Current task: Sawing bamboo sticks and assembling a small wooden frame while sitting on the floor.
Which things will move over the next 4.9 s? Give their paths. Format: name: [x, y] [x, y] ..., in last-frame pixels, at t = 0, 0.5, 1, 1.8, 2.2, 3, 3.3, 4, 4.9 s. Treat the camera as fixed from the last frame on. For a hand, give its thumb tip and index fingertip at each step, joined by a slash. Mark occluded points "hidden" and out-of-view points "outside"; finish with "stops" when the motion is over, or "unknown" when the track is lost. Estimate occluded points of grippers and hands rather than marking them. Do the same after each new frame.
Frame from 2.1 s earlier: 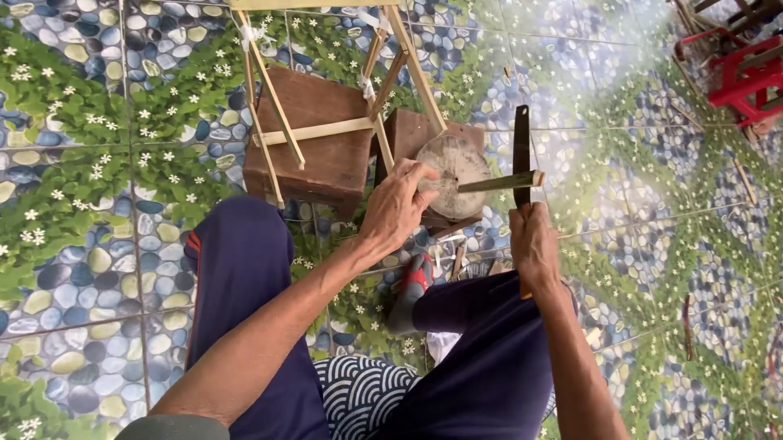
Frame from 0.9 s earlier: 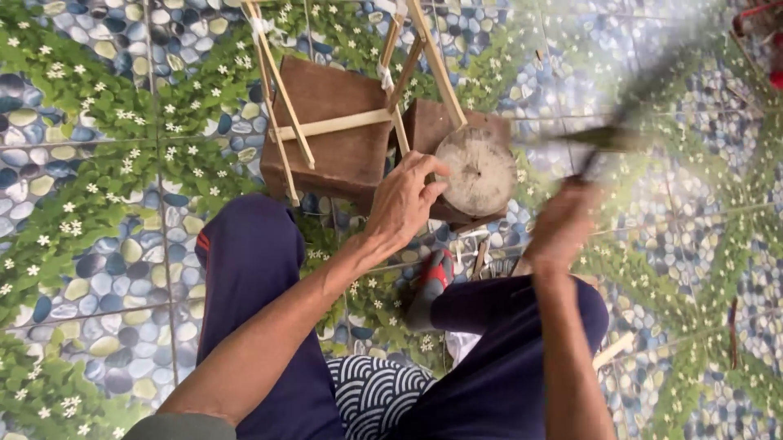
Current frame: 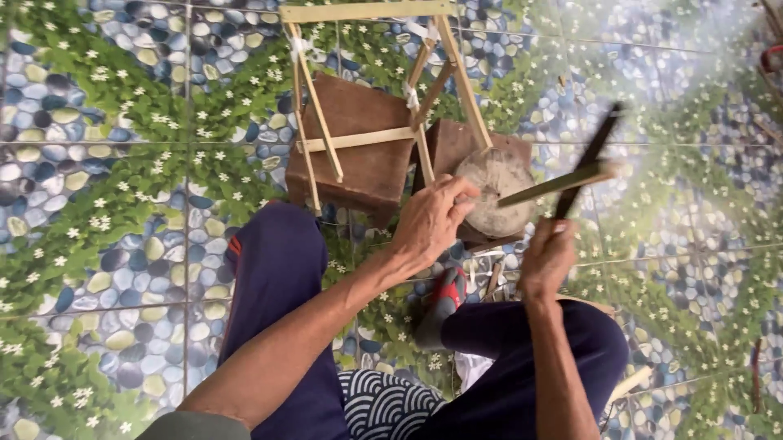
cleaver with dark blade and wooden handle: [582, 175] [568, 182] [589, 242] [566, 181] [560, 187] [627, 275] [625, 364] [666, 230] [595, 180]
green-skinned bamboo stick: [557, 185] [545, 190] [568, 246] [548, 189] [541, 196] [601, 298] [594, 385] [637, 236] [624, 175]
left hand: [470, 202]/[477, 195] [468, 202]/[475, 198] [514, 279]/[496, 259] [471, 203]/[476, 178] [473, 197]/[481, 183] [508, 277]/[489, 260] [508, 308]/[490, 286] [475, 213]/[481, 186] [476, 204]/[483, 198]
right hand: [545, 218]/[546, 232] [537, 222]/[537, 236] [554, 302]/[540, 317] [572, 222]/[542, 231] [537, 228]/[533, 243] [549, 347]/[539, 350] [534, 389]/[546, 386] [617, 298]/[613, 299] [585, 218]/[579, 228]

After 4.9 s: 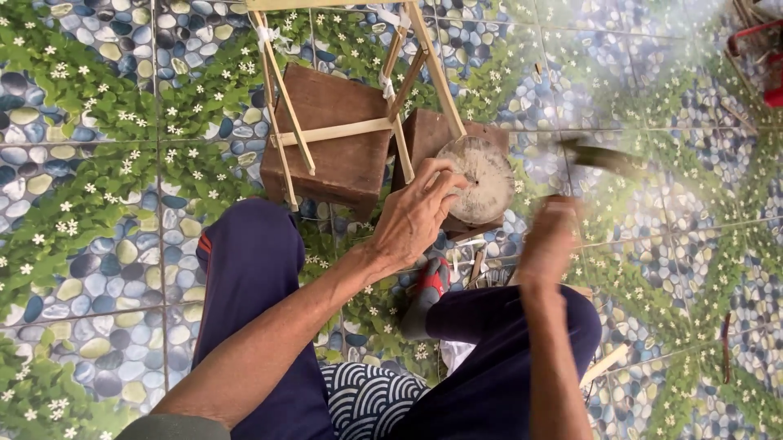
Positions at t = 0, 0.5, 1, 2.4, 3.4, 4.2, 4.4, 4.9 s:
cleaver with dark blade and wooden handle: [575, 165] [519, 168] [533, 159] [503, 180] [578, 151] [580, 151] [496, 189] [485, 195]
green-skinned bamboo stick: [603, 159] [512, 170] [526, 160] [503, 180] [593, 153] [608, 153] [509, 176] [494, 177]
left hand: [456, 192]/[463, 186] [458, 191]/[466, 186] [456, 188]/[466, 182] [442, 178]/[460, 178] [444, 180]/[459, 177] [442, 179]/[457, 175] [440, 178]/[455, 175] [464, 185]/[476, 170]
right hand: [566, 203]/[561, 213] [507, 213]/[516, 223] [522, 206]/[529, 221] [501, 223]/[499, 230] [531, 205]/[529, 223] [536, 205]/[528, 220] [479, 230]/[484, 244] [474, 239]/[481, 251]

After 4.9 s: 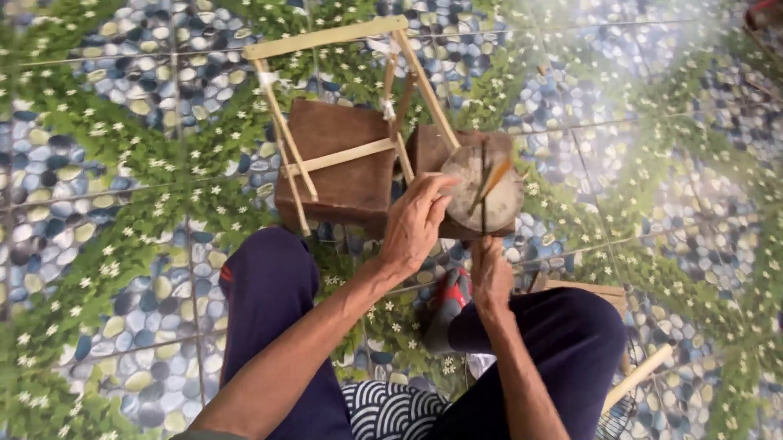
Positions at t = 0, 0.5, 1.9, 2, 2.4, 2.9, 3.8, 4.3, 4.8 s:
cleaver with dark blade and wooden handle: [485, 202] [463, 222] [480, 221] [522, 199] [542, 194] [611, 151] [527, 232] [504, 254] [646, 165]
green-skinned bamboo stick: [492, 183] [458, 206] [485, 203] [530, 184] [513, 232] [490, 241] [491, 258] [491, 263] [594, 178]
left hand: [449, 195]/[460, 180] [459, 200]/[453, 176] [482, 203]/[468, 159] [473, 193]/[462, 155] [437, 221]/[429, 213] [436, 220]/[439, 214] [371, 300]/[382, 296] [399, 276]/[407, 273] [460, 241]/[462, 232]
right hand: [478, 246]/[487, 257] [457, 263]/[467, 275] [470, 258]/[478, 258] [501, 248]/[512, 244] [508, 232]/[510, 240] [559, 209]/[559, 203] [465, 260]/[460, 274] [487, 266]/[488, 271] [577, 200]/[572, 199]

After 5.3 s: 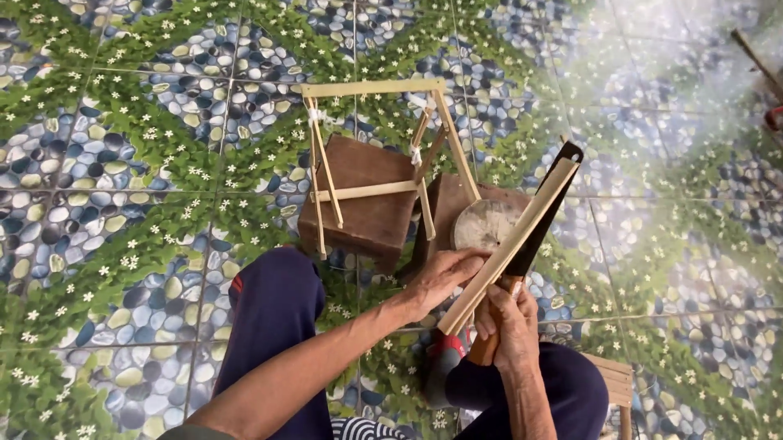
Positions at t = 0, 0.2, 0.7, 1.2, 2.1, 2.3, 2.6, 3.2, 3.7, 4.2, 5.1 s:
cleaver with dark blade and wooden handle: [533, 235] [531, 239] [558, 231] [556, 224] [560, 239] [560, 236] [548, 229] [562, 237] [575, 237] [586, 254] [544, 242]
green-skinned bamboo stick: [509, 246] [504, 249] [510, 241] [501, 256] [511, 254] [516, 244] [508, 239] [519, 242] [532, 243] [531, 259] [478, 236]
pale split bamboo strip: hidden hidden hidden hidden hidden [472, 300] [475, 285] [487, 284] [492, 295] [522, 299] hidden
left hand: [478, 268]/[493, 259] [477, 268]/[492, 254] [482, 288]/[485, 257] [485, 291]/[484, 257] [479, 277]/[497, 254] [484, 277]/[495, 252] [476, 275]/[493, 255] [483, 263]/[497, 253] [487, 269]/[503, 257] [504, 317]/[518, 262] [490, 242]/[490, 226]
right hand: [492, 292]/[491, 286] [492, 287]/[490, 283] [502, 270]/[506, 278] [489, 267]/[503, 276] [491, 271]/[499, 272] [491, 270]/[494, 272] [483, 271]/[486, 277] [496, 271]/[495, 281] [505, 272]/[501, 280] [555, 263]/[542, 267] [513, 288]/[514, 285]

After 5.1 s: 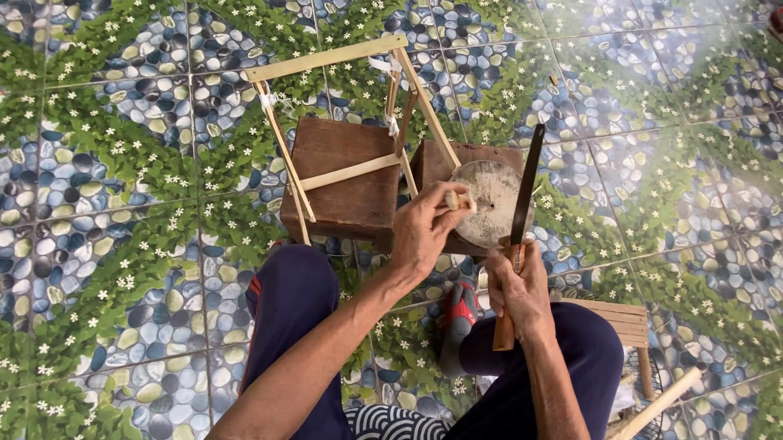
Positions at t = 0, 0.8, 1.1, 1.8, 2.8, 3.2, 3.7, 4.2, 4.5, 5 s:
cleaver with dark blade and wooden handle: [525, 198] [501, 191] [503, 189] [490, 185] [496, 190] [498, 189] [503, 182] [498, 199] [565, 172] [560, 179]
green-skinned bamboo stick: [458, 202] [478, 200] [479, 202] [486, 205] [514, 192] [517, 190] [514, 179] [511, 192] [597, 193] [591, 210]
left hand: [468, 208]/[465, 190] [485, 209]/[477, 185] [485, 212]/[477, 189] [487, 216]/[484, 193] [480, 200]/[472, 182] [467, 202]/[469, 193] [452, 206]/[457, 202] [433, 204]/[438, 198] [442, 204]/[448, 198] [446, 212]/[453, 205]
right hand: [498, 251]/[500, 248] [489, 252]/[493, 237] [491, 251]/[493, 237] [483, 252]/[489, 235] [484, 238]/[488, 240] [489, 236]/[490, 241] [491, 227]/[494, 232] [487, 240]/[491, 246] [515, 224]/[521, 234] [506, 226]/[512, 238]

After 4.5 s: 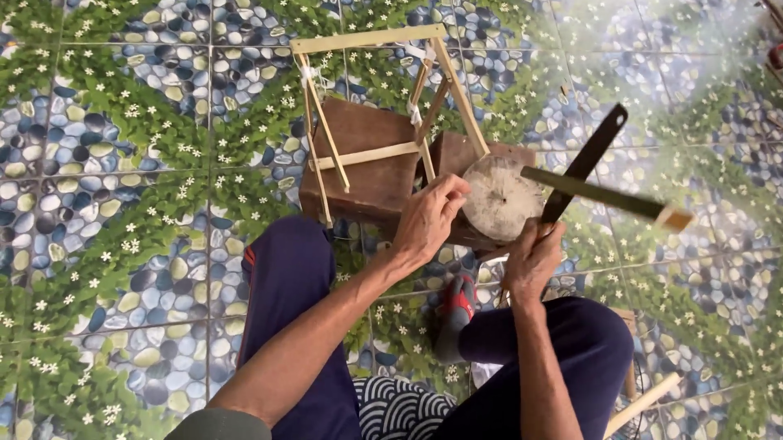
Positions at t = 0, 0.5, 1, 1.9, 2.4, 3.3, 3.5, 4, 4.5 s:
cleaver with dark blade and wooden handle: [575, 175] [571, 180] [501, 202] [561, 178] [541, 186] [503, 220] [492, 221] [487, 223] [505, 206]
green-skinned bamboo stick: [603, 197] [597, 211] [515, 200] [593, 201] [572, 197] [522, 207] [509, 196] [511, 206] [527, 197]
left hand: [464, 193]/[470, 188] [466, 201]/[473, 195] [493, 205]/[500, 179] [499, 190]/[496, 161] [480, 189]/[485, 180] [497, 206]/[498, 178] [510, 199]/[508, 170] [513, 208]/[516, 189] [492, 194]/[496, 179]
right hand: [523, 221]/[527, 231] [516, 222]/[519, 234] [484, 248]/[491, 255] [524, 230]/[528, 243] [510, 235]/[514, 242] [485, 256]/[489, 271] [480, 259]/[487, 268] [476, 259]/[482, 266] [488, 253]/[490, 262]

